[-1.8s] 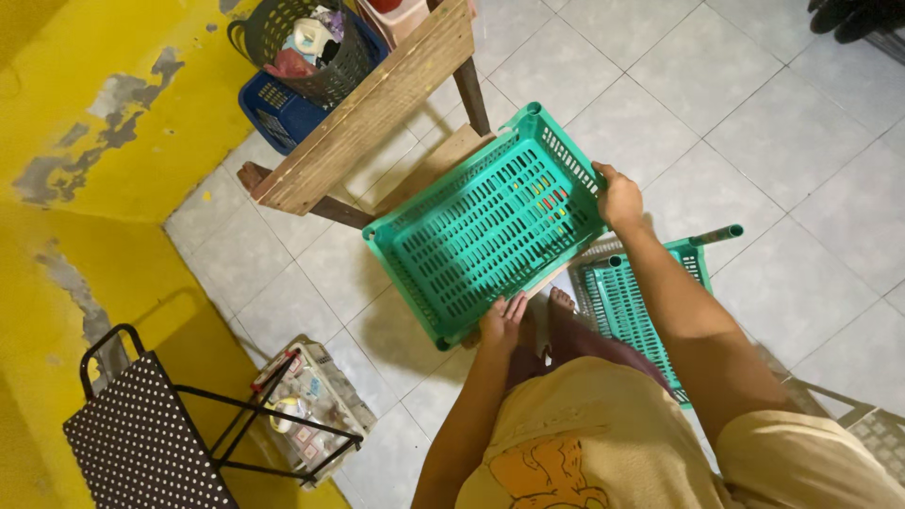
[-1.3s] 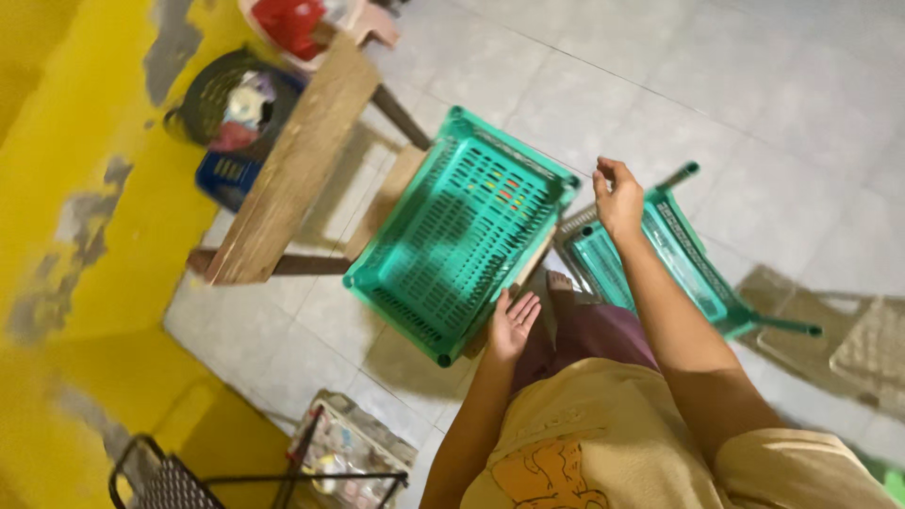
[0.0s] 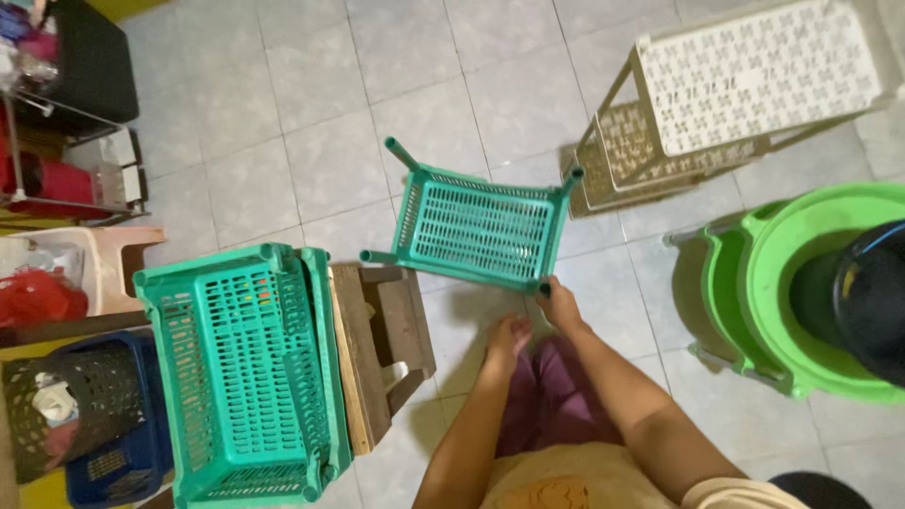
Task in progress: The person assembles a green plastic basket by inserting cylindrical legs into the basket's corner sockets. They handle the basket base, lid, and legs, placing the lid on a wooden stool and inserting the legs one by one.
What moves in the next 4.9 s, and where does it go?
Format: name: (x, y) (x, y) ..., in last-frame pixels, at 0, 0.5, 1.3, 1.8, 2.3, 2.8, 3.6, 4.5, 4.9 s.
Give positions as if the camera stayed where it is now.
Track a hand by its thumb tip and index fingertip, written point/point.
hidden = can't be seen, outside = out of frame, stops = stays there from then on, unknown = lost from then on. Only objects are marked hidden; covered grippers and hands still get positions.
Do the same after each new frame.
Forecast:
green plastic basket rack base: (478, 230) (468, 226) (449, 212) (449, 212) (449, 212) (449, 212) (449, 212) (449, 212) (468, 228)
green tube leg with flower print: (542, 288) (540, 272) (469, 255) (236, 348) (218, 404) (231, 409) (267, 439) stops
left hand: (511, 312)/(518, 307) (531, 281)/(526, 261) (490, 276)/(473, 263) (246, 343)/(249, 334) (224, 389)/(227, 399) (242, 395)/(218, 422) (391, 311)/(387, 304) (393, 263)/(363, 261) (383, 260)/(370, 257)
right hand: (533, 291)/(542, 276) (531, 280)/(534, 267) (475, 275)/(479, 250) (267, 356)/(255, 333) (237, 402)/(225, 393) (260, 398)/(251, 395) (406, 310)/(404, 303) (417, 270)/(414, 265) (408, 275)/(405, 261)

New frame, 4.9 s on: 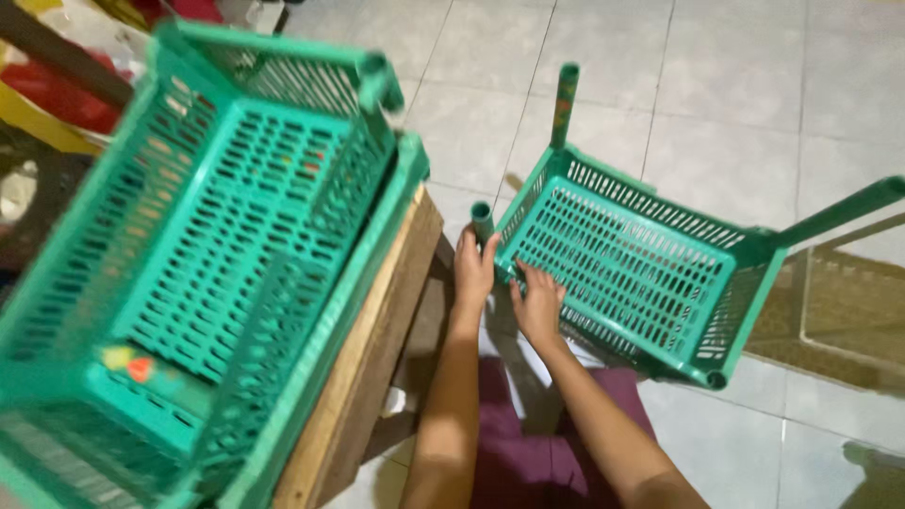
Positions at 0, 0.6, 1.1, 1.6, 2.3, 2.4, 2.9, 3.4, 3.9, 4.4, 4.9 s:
green plastic basket rack base: (629, 269) (638, 288) (640, 288) (644, 288) (579, 360) (579, 360) (579, 360) (579, 360) (641, 303) (632, 262) (660, 266)
green tube leg: (484, 223) (491, 277) (498, 275) (501, 266) (276, 259) (172, 288) (137, 352) (117, 358) stops
left hand: (496, 235)/(480, 222) (500, 308)/(487, 289) (497, 314)/(487, 288) (499, 313)/(488, 302) (340, 449)/(251, 396) (164, 493)/(131, 397) outside/(78, 367) (466, 285)/(461, 253) (503, 300)/(487, 276) (536, 320)/(504, 298) (542, 292)/(503, 268)
right hand: (512, 283)/(520, 260) (484, 318)/(504, 291) (491, 313)/(495, 292) (491, 311)/(502, 288) (310, 375)/(321, 323) (211, 374)/(221, 326) (111, 370)/(108, 332) (515, 316)/(526, 298) (614, 359)/(636, 351) (637, 326)/(687, 305) (618, 376)/(634, 364)

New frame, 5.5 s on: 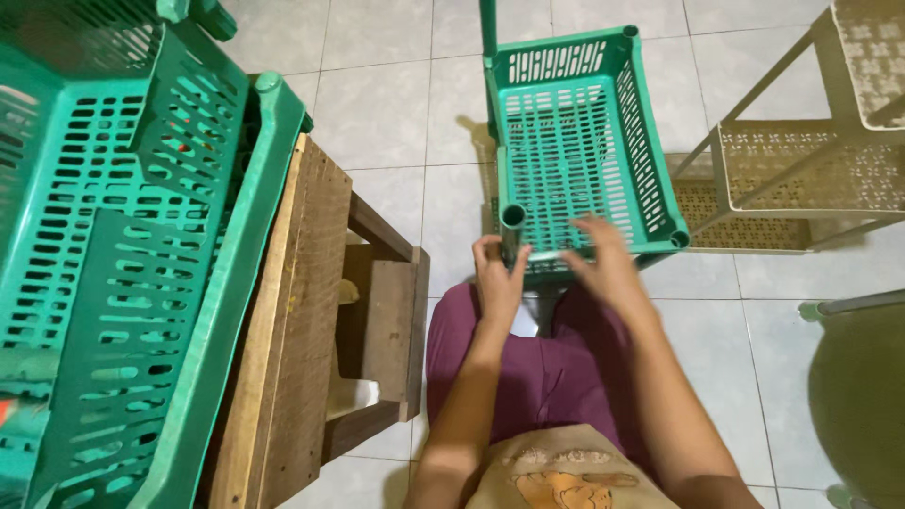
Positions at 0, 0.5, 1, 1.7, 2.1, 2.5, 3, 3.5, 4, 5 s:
green plastic basket rack base: (580, 153) (569, 149) (575, 148) (575, 150) (577, 151) (563, 130) stops
green tube leg: (511, 233) (514, 236) (517, 236) (523, 234) (518, 224) (518, 182) (396, 63) outside outside (120, 260)
left hand: (526, 248)/(503, 240) (515, 266)/(504, 243) (519, 264)/(508, 241) (515, 265)/(505, 241) (522, 268)/(508, 240) (519, 248)/(489, 207) (434, 137)/(397, 106) outside outside/(25, 226) (434, 54)/(475, 74)
right hand: (562, 258)/(574, 220) (509, 265)/(515, 245) (513, 267)/(513, 246) (497, 248)/(508, 247) (494, 248)/(502, 241) (507, 227)/(524, 189) (417, 100)/(423, 74) outside outside (521, 83)/(511, 73)

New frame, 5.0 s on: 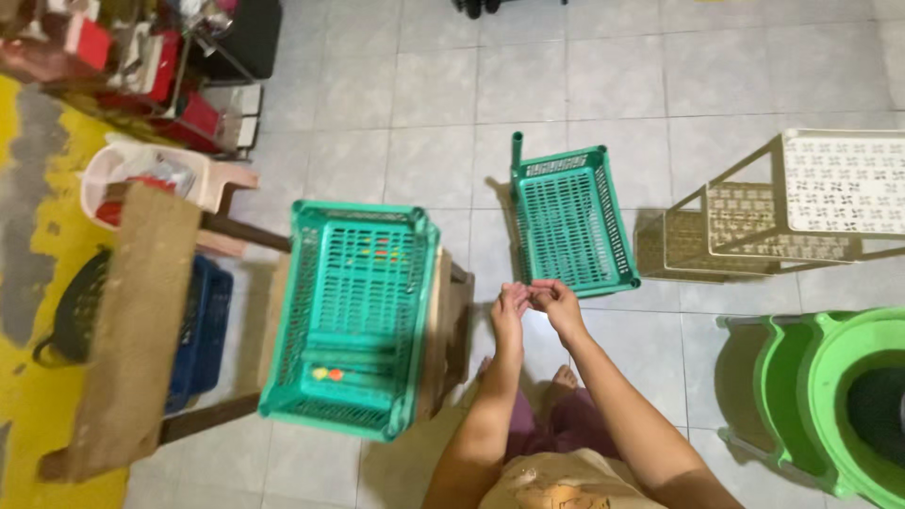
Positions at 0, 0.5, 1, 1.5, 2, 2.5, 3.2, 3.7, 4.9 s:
green plastic basket rack base: (571, 226) (571, 226) (572, 227) (580, 218) (568, 231) (575, 244) stops
green tube leg: (516, 150) (516, 150) (516, 150) (516, 150) (516, 150) (485, 252) (496, 264) (500, 266) (506, 270)
left hand: (504, 284)/(518, 281) (553, 283)/(551, 281) (551, 290)/(544, 286) (571, 303)/(571, 291) (525, 291)/(515, 278) (505, 277)/(493, 271) (501, 293)/(494, 283) (501, 293)/(495, 284) (504, 301)/(497, 288)
right hand: (539, 293)/(534, 283) (587, 289)/(587, 292) (580, 290)/(585, 293) (564, 276)/(571, 266) (581, 286)/(585, 286) (524, 283)/(527, 277) (497, 293)/(500, 280) (489, 286)/(495, 285) (492, 284)/(498, 288)

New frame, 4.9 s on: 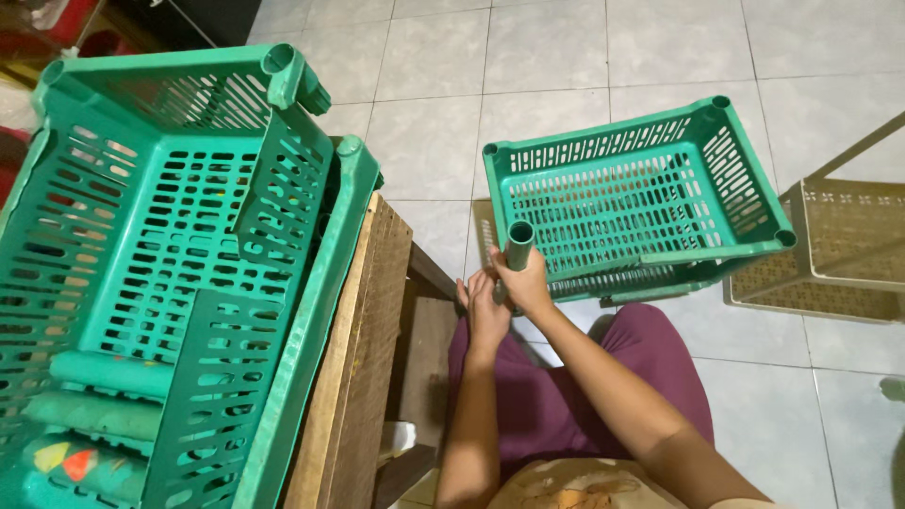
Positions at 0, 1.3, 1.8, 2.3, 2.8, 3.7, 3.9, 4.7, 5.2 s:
green plastic basket rack base: (629, 202) (605, 147) (605, 147) (605, 147) (605, 147) (605, 147) (605, 147) (605, 147) (612, 179)
green tube leg: (518, 249) (578, 173) (495, 10) outside outside (150, 305) (150, 305) hidden hidden
left hand: (513, 293)/(500, 270) (521, 194)/(550, 182) outside/(446, 8) outside outside (214, 81)/(337, 127) (533, 32)/(576, 114) (823, 175)/(792, 184) (662, 226)/(629, 236)
right hand: (489, 254)/(501, 262) (573, 185)/(578, 166) outside outside outside (359, 116)/(363, 96) (631, 127)/(621, 110) (870, 166)/(854, 163) (789, 184)/(798, 190)

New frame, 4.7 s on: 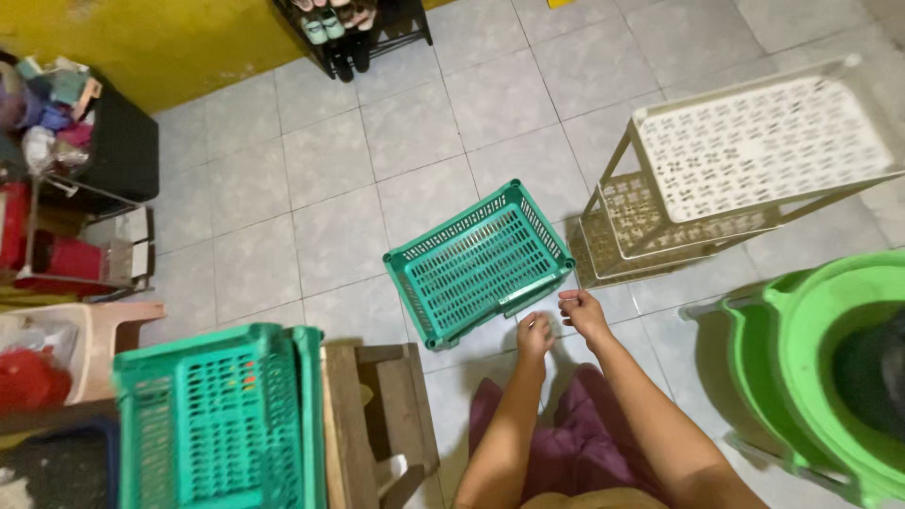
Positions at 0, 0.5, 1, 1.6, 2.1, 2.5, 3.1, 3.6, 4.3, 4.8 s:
green plastic basket rack base: (481, 264) (476, 276) (466, 283) (467, 289) (470, 287) (472, 271) (445, 284) (451, 290) (466, 271) (467, 272)
left hand: (543, 310)/(540, 307) (508, 309)/(496, 312) (518, 342)/(503, 337) (526, 352)/(523, 350) (523, 353)/(521, 350) (510, 356)/(499, 350) (526, 333)/(506, 322) (520, 347)/(507, 336) (503, 351)/(499, 352) (503, 355)/(498, 353)
right hand: (561, 302)/(559, 296) (563, 276)/(572, 273) (537, 336)/(541, 335) (526, 354)/(529, 342) (523, 355)/(528, 343) (521, 340)/(530, 322) (522, 330)/(523, 319) (516, 350)/(516, 343) (489, 358)/(496, 344) (494, 358)/(496, 347)

